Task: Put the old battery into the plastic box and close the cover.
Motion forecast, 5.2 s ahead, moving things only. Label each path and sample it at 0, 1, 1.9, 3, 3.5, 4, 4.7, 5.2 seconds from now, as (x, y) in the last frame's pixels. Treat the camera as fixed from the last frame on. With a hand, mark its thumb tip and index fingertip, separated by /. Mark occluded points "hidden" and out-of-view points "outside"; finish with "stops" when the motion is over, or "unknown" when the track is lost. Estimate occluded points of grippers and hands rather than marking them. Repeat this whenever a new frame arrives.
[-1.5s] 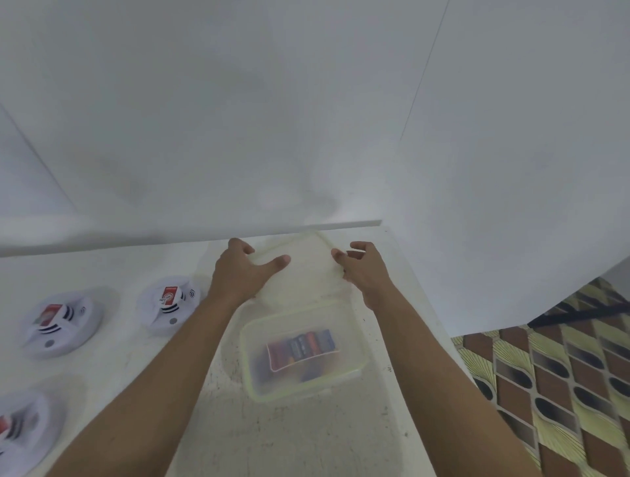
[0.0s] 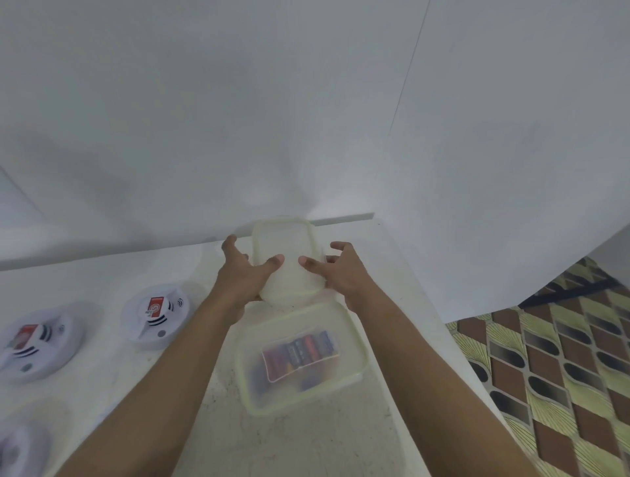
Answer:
empty translucent lidded plastic box: (288, 260) (286, 261) (289, 264) (295, 259) (295, 259) (283, 262) (275, 283) (279, 286)
left hand: (280, 253)/(233, 232) (271, 244)/(238, 235) (285, 256)/(259, 252) (297, 248)/(280, 220) (303, 262)/(280, 223) (262, 250)/(224, 243) (248, 283)/(214, 275) (260, 341)/(242, 342)
right hand: (300, 256)/(330, 245) (310, 241)/(320, 238) (315, 235)/(328, 228) (310, 233)/(328, 222) (312, 232)/(329, 223) (321, 248)/(325, 248) (321, 268)/(319, 272) (340, 311)/(328, 313)

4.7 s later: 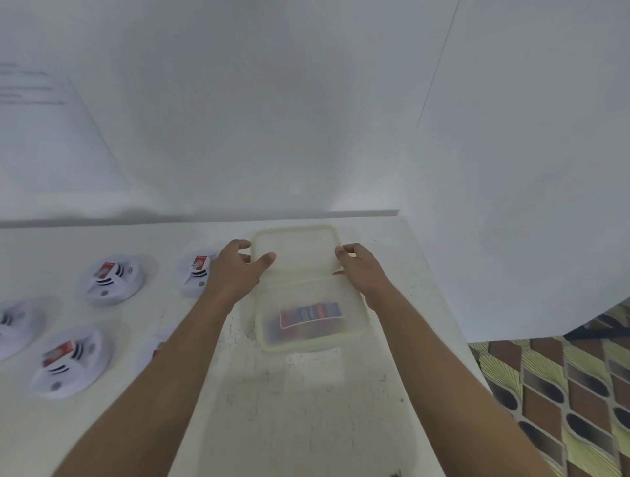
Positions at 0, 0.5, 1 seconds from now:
left hand: (274, 248)/(248, 241) (278, 293)/(264, 295) (272, 292)/(259, 292)
right hand: (338, 245)/(337, 251) (349, 281)/(339, 282) (350, 283)/(342, 280)

